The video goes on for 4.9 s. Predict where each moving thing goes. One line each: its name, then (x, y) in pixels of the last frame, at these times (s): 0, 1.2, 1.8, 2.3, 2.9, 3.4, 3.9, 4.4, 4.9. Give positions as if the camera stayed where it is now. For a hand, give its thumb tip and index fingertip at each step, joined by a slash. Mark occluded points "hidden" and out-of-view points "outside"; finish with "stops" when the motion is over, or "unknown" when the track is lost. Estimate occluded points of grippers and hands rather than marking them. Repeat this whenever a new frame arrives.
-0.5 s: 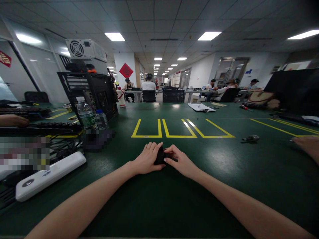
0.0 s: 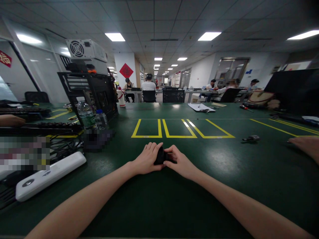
black computer mouse: (160, 156) (159, 155) (160, 152) (155, 146) (156, 142) (159, 151) (139, 189) (76, 195) (67, 196)
left hand: (164, 166)/(165, 144) (163, 165)/(163, 143) (162, 161)/(162, 140) (159, 151)/(155, 136) (161, 144)/(157, 134) (163, 159)/(160, 139) (141, 206)/(143, 168) (81, 202)/(87, 178) (80, 198)/(81, 176)
right hand: (166, 163)/(165, 154) (165, 163)/(165, 154) (166, 158)/(164, 147) (170, 157)/(168, 148) (170, 157)/(167, 148) (169, 150)/(167, 145) (147, 191)/(142, 179) (77, 203)/(80, 188) (72, 199)/(77, 184)

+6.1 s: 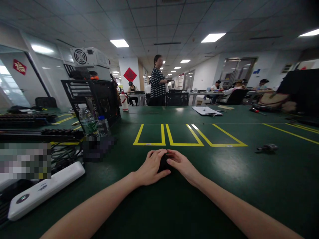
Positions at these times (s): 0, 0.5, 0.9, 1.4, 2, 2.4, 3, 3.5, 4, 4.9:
left hand: (170, 173)/(170, 151) (170, 177)/(168, 150) (169, 179)/(170, 152) (169, 175)/(170, 149) (168, 173)/(170, 150) stops
right hand: (169, 161)/(166, 151) (169, 166)/(164, 159) (168, 171)/(164, 160) (168, 169)/(165, 159) (168, 166)/(165, 157) (169, 163)/(167, 159) (168, 164)/(167, 159) (168, 169)/(167, 159) (167, 170)/(167, 158) (167, 165)/(165, 156)

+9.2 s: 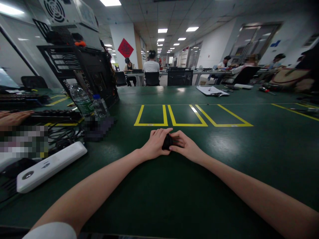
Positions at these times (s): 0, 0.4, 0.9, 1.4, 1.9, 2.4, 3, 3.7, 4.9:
black computer mouse: (167, 141) (167, 141) (167, 141) (166, 143) (159, 146) (152, 146) (148, 144) (151, 143) (151, 142)
left hand: (170, 150)/(174, 130) (170, 150)/(174, 130) (171, 150)/(174, 130) (169, 152)/(173, 131) (162, 155)/(166, 133) (152, 157)/(159, 134) (149, 154)/(154, 133) (155, 153)/(157, 136) (154, 152)/(157, 136)
right hand: (172, 148)/(171, 138) (171, 146)/(170, 137) (172, 144)/(170, 136) (170, 146)/(168, 139) (162, 148)/(161, 141) (153, 150)/(155, 141) (150, 149)/(150, 139) (154, 145)/(153, 139) (154, 145)/(153, 139)

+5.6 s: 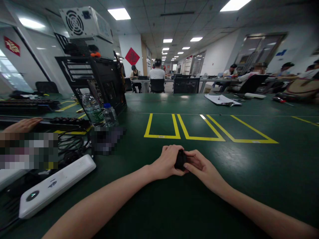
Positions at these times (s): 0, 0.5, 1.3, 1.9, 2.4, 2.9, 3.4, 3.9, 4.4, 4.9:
black computer mouse: (180, 160) (190, 162) stops
left hand: (187, 173)/(187, 152) (198, 176)/(196, 153) stops
right hand: (186, 164)/(184, 156) (198, 165)/(193, 157) (197, 166)/(192, 158) (196, 165)/(192, 157) (196, 164)/(192, 156) (196, 165)/(192, 156) (196, 164)/(192, 157) (198, 168)/(194, 159) (198, 170)/(194, 159) (198, 172)/(195, 159)

